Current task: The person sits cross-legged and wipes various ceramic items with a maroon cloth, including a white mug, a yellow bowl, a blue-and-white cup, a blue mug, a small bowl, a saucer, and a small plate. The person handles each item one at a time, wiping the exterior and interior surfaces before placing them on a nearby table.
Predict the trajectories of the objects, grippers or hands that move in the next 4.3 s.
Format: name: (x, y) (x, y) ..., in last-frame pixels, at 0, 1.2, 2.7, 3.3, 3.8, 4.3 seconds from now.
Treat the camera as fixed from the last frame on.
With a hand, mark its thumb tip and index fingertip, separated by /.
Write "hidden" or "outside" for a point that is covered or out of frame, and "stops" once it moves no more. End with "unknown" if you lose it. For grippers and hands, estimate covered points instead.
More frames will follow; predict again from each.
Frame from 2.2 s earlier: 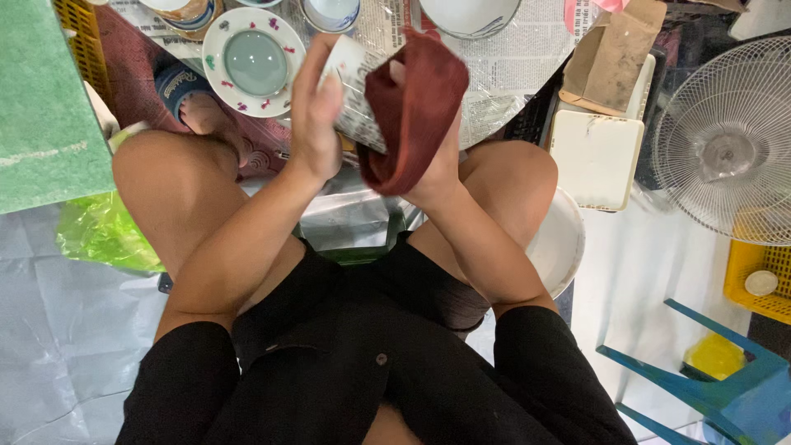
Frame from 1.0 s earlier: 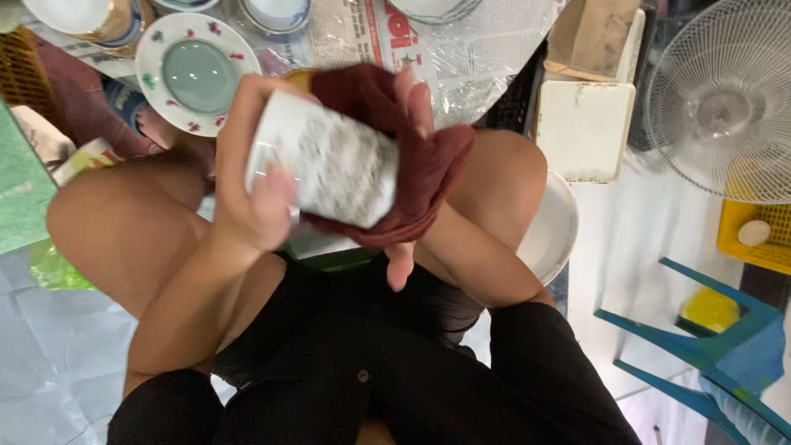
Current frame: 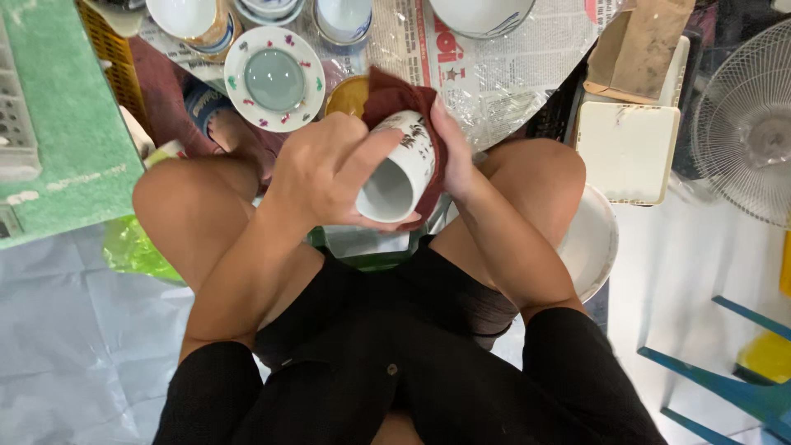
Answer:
white mug with dark lettering: (395, 167) (336, 135) (392, 127) (377, 81) (318, 125) (311, 96)
maroon cloth: (405, 101) (433, 125) (426, 187) (426, 125) (508, 61) (422, 121)
left hand: (418, 210)/(392, 128) (415, 161)/(376, 82) (403, 204)/(398, 126) (404, 133)/(373, 51) (378, 130)/(346, 52) (351, 104)/(381, 79)
right hand: (441, 102)/(387, 101) (487, 116)/(421, 47) (394, 234)/(375, 153) (385, 155)/(414, 68) (508, 101)/(526, 64) (382, 186)/(376, 142)

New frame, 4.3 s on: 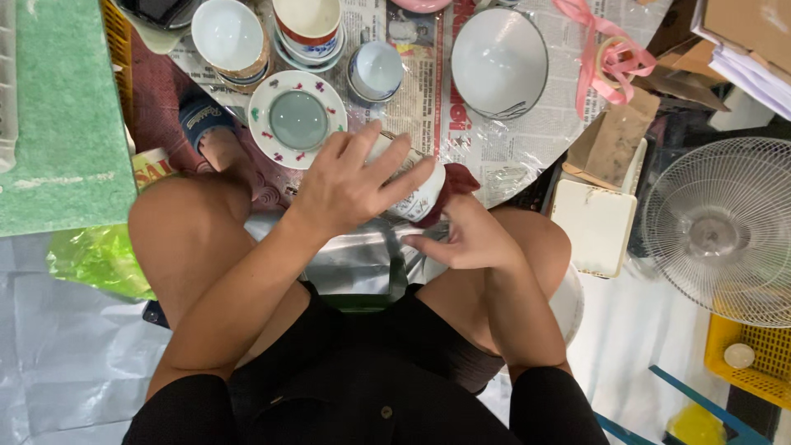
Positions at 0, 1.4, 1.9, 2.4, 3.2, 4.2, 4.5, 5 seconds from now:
white mug with dark lettering: (408, 183) (531, 61) (500, 65) (527, 78) stops
maroon cloth: (454, 188) (574, 146) (577, 149) (583, 145) (491, 152) (632, 335) (630, 331) (529, 292)
yellow ceramic bowl: (402, 181) (402, 181) (402, 181) (402, 181) (412, 147) (609, 309) (607, 303) (494, 252)
left hand: (397, 167)/(432, 152) (520, 98)/(527, 34) (501, 81)/(491, 49) (486, 117)/(489, 83) (393, 192)/(409, 185) (509, 283)/(539, 289) (526, 298)/(559, 295) (474, 240)/(477, 196)
right hand: (408, 242)/(407, 200) (641, 150)/(621, 122) (643, 153)/(622, 123) (655, 139)/(632, 111) (511, 137)/(502, 120) (607, 323)/(641, 327) (605, 316)/(639, 319) (512, 297)/(531, 244)

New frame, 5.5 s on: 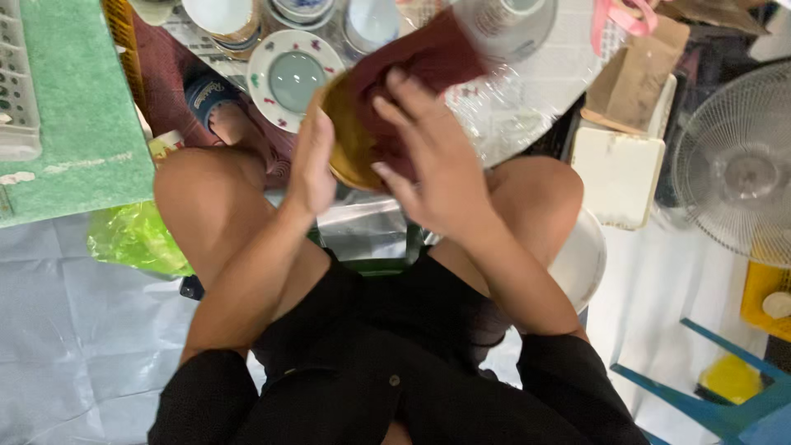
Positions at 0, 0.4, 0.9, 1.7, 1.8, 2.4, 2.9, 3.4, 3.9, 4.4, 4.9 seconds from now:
maroon cloth: (414, 68) (372, 110) (398, 103) (439, 110) (480, 107) (387, 143) (398, 119) (415, 117) (389, 130) (401, 118) (455, 85)
yellow ceramic bowl: (349, 133) (341, 73) (366, 106) (320, 82) (321, 82) (359, 172) (353, 160) (369, 162) (366, 180) (358, 139) (421, 72)
left hand: (322, 111)/(345, 75) (320, 101)/(340, 59) (360, 104)/(369, 62) (259, 76)/(288, 38) (267, 81)/(283, 45) (356, 153)/(366, 126) (356, 144)/(352, 124) (379, 129)/(363, 97) (384, 147)/(374, 113) (352, 131)/(358, 129) (501, 290)/(471, 288)
right hand: (386, 172)/(392, 110) (336, 214)/(333, 141) (389, 156)/(368, 115) (490, 92)/(473, 81) (548, 70)/(520, 52) (433, 194)/(398, 123) (427, 142)/(435, 104) (435, 135)/(451, 118) (396, 152)/(419, 105) (427, 127)/(435, 95) (480, 57)/(476, 27)

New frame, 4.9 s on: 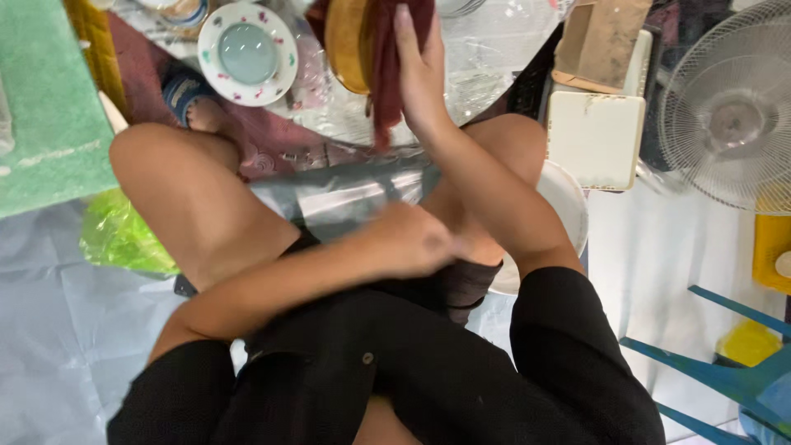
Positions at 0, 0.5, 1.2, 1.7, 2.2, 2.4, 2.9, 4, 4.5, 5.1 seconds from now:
maroon cloth: (391, 56) (375, 73) (336, 97) (366, 46) (347, 72) (308, 90) (344, 84) (306, 59) (315, 78) (342, 89)
yellow ceramic bowl: (351, 43) (332, 72) (290, 128) (329, 114) (321, 103) (329, 111) (353, 135) (320, 119) (344, 116) (297, 97)
left hand: (462, 252)/(436, 257) (504, 348)/(498, 341) (306, 106)/(291, 109) (325, 111)/(318, 94) (306, 105)/(305, 93) (289, 97)/(285, 70) (333, 124)/(322, 103) (297, 94)/(308, 111) (308, 106)/(308, 122) (328, 113)/(288, 68)
right hand: (406, 23)/outside (384, 52)/(385, 19) (356, 102)/(369, 76) (346, 132)/(345, 110) (328, 117)/(327, 78) (335, 126)/(334, 78) (355, 137)/(351, 115) (309, 140)/(304, 69) (340, 124)/(340, 99) (329, 145)/(340, 99)

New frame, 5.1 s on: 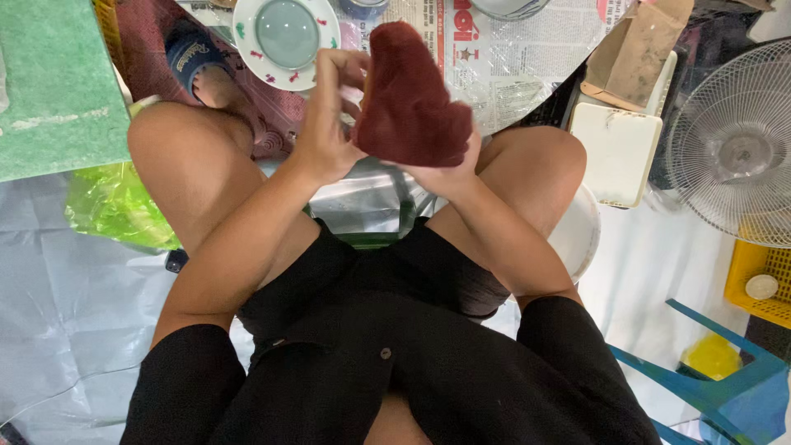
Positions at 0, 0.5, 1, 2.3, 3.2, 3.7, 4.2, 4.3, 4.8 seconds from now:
maroon cloth: (408, 101) (372, 112) (358, 103) (393, 154) (448, 70) (588, 82) (618, 123) (617, 128) (576, 123)
yellow ceramic bowl: (363, 105) (338, 114) (324, 77) (353, 84) (381, 129) (405, 146) (520, 95) (527, 88) (538, 42)
left hand: (401, 132)/(361, 73) (389, 144)/(362, 49) (278, 80)/(365, 50) (373, 137)/(340, 31) (360, 120)/(343, 128) (400, 141)/(389, 142) (514, 132)/(518, 125) (513, 127)/(517, 121) (515, 91)/(523, 80)
right hand: (382, 156)/(403, 111) (399, 167)/(410, 138) (394, 165)/(384, 125) (389, 161)/(392, 117) (482, 77)/(457, 53) (613, 92)/(613, 60) (616, 138)/(621, 120) (606, 141)/(614, 125) (563, 153)/(571, 138)

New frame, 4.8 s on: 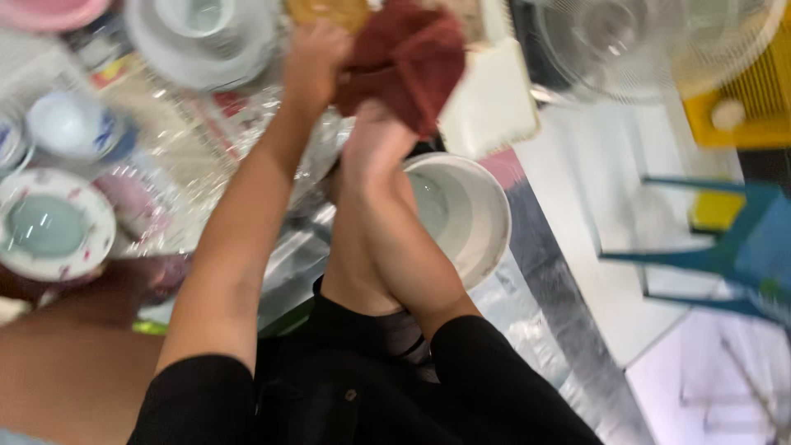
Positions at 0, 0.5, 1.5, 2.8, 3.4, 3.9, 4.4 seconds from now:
maroon cloth: (402, 64) (337, 49) (342, 153) (312, 198) (305, 203) (290, 203) (293, 190)
yellow ceramic bowl: (328, 12) outside hidden hidden hidden hidden hidden
small blue-and-white cup: (68, 124) (68, 124) (68, 124) (113, 76) (98, 86) (91, 85) (209, 156)
left hand: (346, 67)/(344, 53) (315, 85)/(308, 50) (166, 140)/(170, 121) (133, 112)/(123, 103) (122, 113)/(112, 104) (115, 99)/(97, 87) unknown
right hand: (410, 101)/(410, 80) (371, 80)/(355, 54) (388, 145)/(349, 132) (359, 182)/(314, 171) (353, 184)/(307, 176) (336, 185)/(292, 176) (335, 178)/(299, 174)

